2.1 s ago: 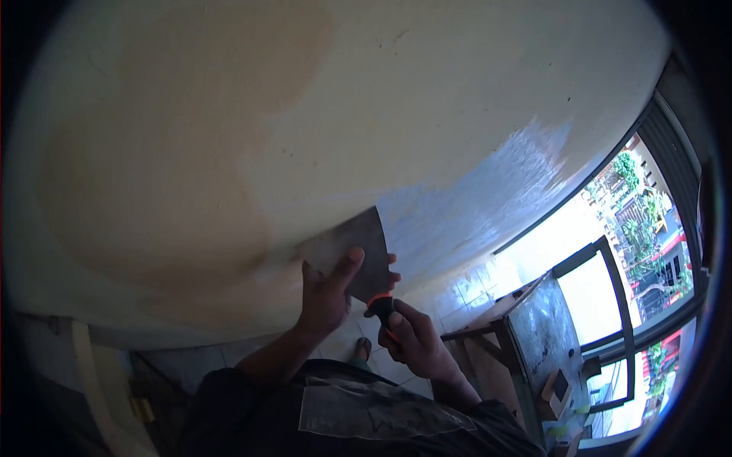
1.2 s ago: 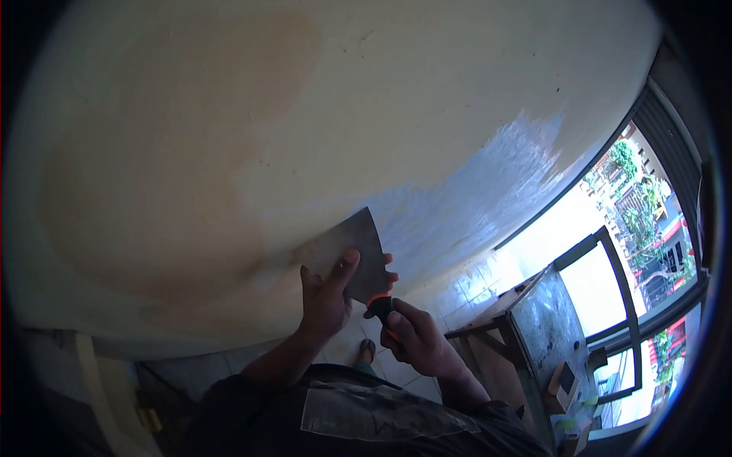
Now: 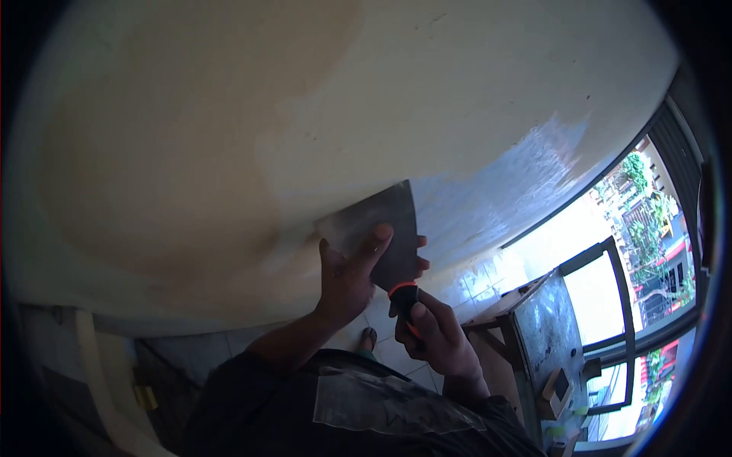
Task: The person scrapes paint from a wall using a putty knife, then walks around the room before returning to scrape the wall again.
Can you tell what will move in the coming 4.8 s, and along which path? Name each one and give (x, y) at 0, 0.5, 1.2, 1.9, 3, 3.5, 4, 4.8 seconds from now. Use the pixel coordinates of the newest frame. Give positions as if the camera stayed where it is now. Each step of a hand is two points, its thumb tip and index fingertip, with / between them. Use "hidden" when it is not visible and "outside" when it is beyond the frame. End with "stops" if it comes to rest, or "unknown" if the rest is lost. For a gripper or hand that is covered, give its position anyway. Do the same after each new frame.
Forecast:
putty knife with black and orange handle: (392, 258) (398, 259) (408, 259) (387, 310) (527, 237) (444, 333) (338, 377) (353, 329)
left hand: (386, 227)/(395, 215) (393, 226)/(400, 216) (402, 230)/(409, 220) (382, 304)/(389, 286) (402, 352)/(394, 343) (526, 421)/(533, 403) outside (311, 332)/(326, 319)
right hand: (419, 303)/(394, 316) (424, 300)/(401, 315) (433, 297)/(412, 312) (409, 333)/(399, 333) (534, 259)/(526, 254) (463, 344)/(454, 335) (369, 394)/(358, 381) (364, 358)/(351, 353)

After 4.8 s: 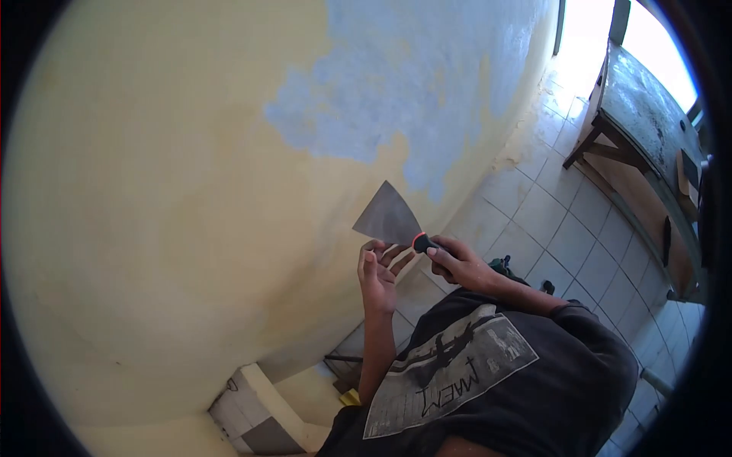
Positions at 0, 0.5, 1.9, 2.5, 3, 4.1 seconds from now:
putty knife with black and orange handle: (405, 230) (402, 206) (399, 203) (398, 204) (396, 201) (392, 202)
left hand: (362, 256)/(381, 236) (375, 199)/(379, 192) (371, 197)/(374, 188) (372, 196)/(375, 186) (371, 195)/(376, 187) (362, 195)/(367, 185)
right hand: (429, 251)/(422, 252) (432, 215)/(431, 217) (425, 211)/(432, 218) (425, 211)/(432, 217) (422, 209)/(430, 217) (416, 210)/(423, 215)

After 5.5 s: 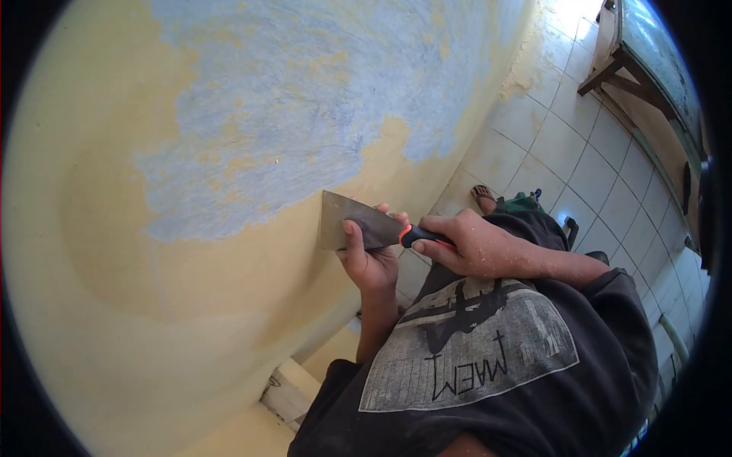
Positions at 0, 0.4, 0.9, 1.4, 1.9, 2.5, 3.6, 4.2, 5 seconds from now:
putty knife with black and orange handle: (382, 231) (385, 229) (393, 228) (390, 227) (384, 228) (396, 222) (387, 229) (356, 250) (369, 246)
left hand: (343, 226)/(347, 199) (340, 224)/(346, 197) (356, 225)/(366, 203) (351, 222)/(359, 197) (346, 222)/(353, 195) (349, 219)/(354, 194) (340, 225)/(344, 198) (303, 253)/(309, 220) (323, 239)/(330, 214)
right hand: (423, 248)/(435, 243) (426, 247)/(437, 243) (431, 251)/(444, 245) (425, 247)/(439, 241) (424, 245)/(437, 239) (434, 243)/(445, 238) (426, 251)/(437, 244) (401, 269)/(414, 258) (411, 268)/(421, 257)

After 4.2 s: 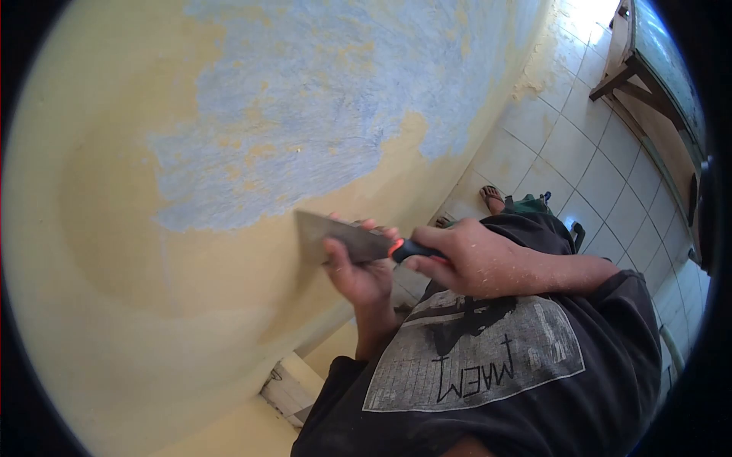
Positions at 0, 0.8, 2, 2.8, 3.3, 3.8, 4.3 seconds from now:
putty knife with black and orange handle: (372, 246) (384, 242) (357, 260) (474, 85) (501, 215) (348, 314) (495, 207)
left hand: (316, 247)/(323, 213) (337, 234)/(345, 208) (305, 260)/(317, 225) (437, 274)/(444, 249) (381, 318)/(382, 293) (376, 330)/(384, 316) (451, 292)/(459, 275)
right hand: (417, 266)/(430, 256) (427, 265)/(436, 255) (408, 283)/(419, 273) (526, 126)/(510, 158) (501, 223)/(497, 234) (425, 376)/(418, 333) (494, 208)/(497, 222)

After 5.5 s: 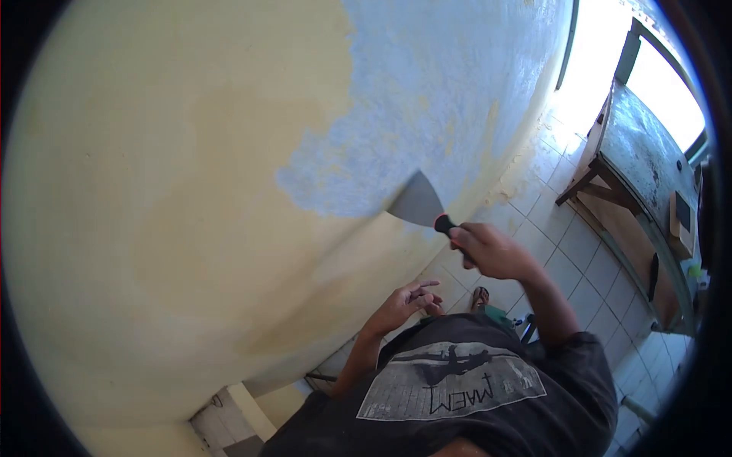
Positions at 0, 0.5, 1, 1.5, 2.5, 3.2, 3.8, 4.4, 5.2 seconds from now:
putty knife with black and orange handle: (432, 214) (430, 266) (384, 265) (365, 268) (357, 263) (360, 261) stops
left hand: (430, 297)/(437, 284) (384, 272)/(394, 265) (375, 267)/(399, 245) (344, 262)/(370, 251) (335, 258)/(355, 241) (336, 256)/(356, 238) (338, 254)/(360, 239) (332, 254)/(355, 235) (338, 253)/(359, 233)
right hand: (456, 227)/(461, 250) (445, 277)/(448, 292) (419, 285)/(418, 282) (404, 289)/(395, 275) (394, 284)/(392, 275) (395, 283)/(394, 272) (397, 282)/(396, 273) (398, 283)/(395, 269) (396, 278)/(393, 263)

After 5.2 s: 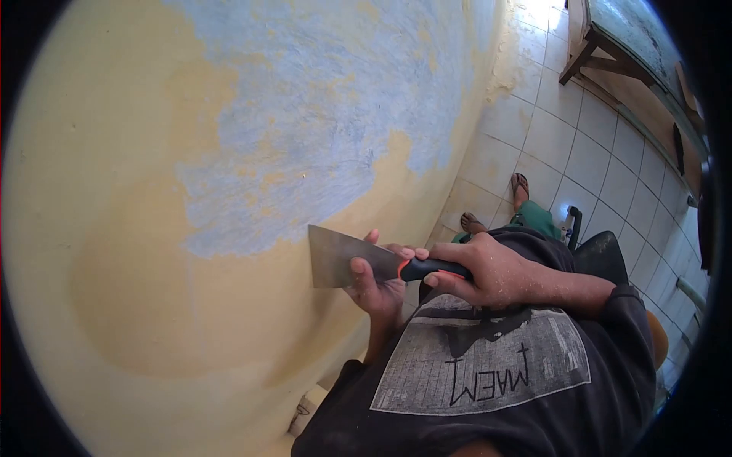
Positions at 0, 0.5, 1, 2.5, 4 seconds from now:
putty knife with black and orange handle: (380, 264) (366, 271) (363, 273) (338, 297) (378, 287)
left hand: (346, 268)/(363, 227) (328, 275)/(344, 232) (323, 276)/(340, 231) (299, 309)/(309, 253) (340, 292)/(365, 250)
right hand: (433, 282)/(422, 257) (429, 292)/(417, 268) (426, 292)/(418, 268) (415, 311)/(408, 283) (437, 309)/(436, 290)

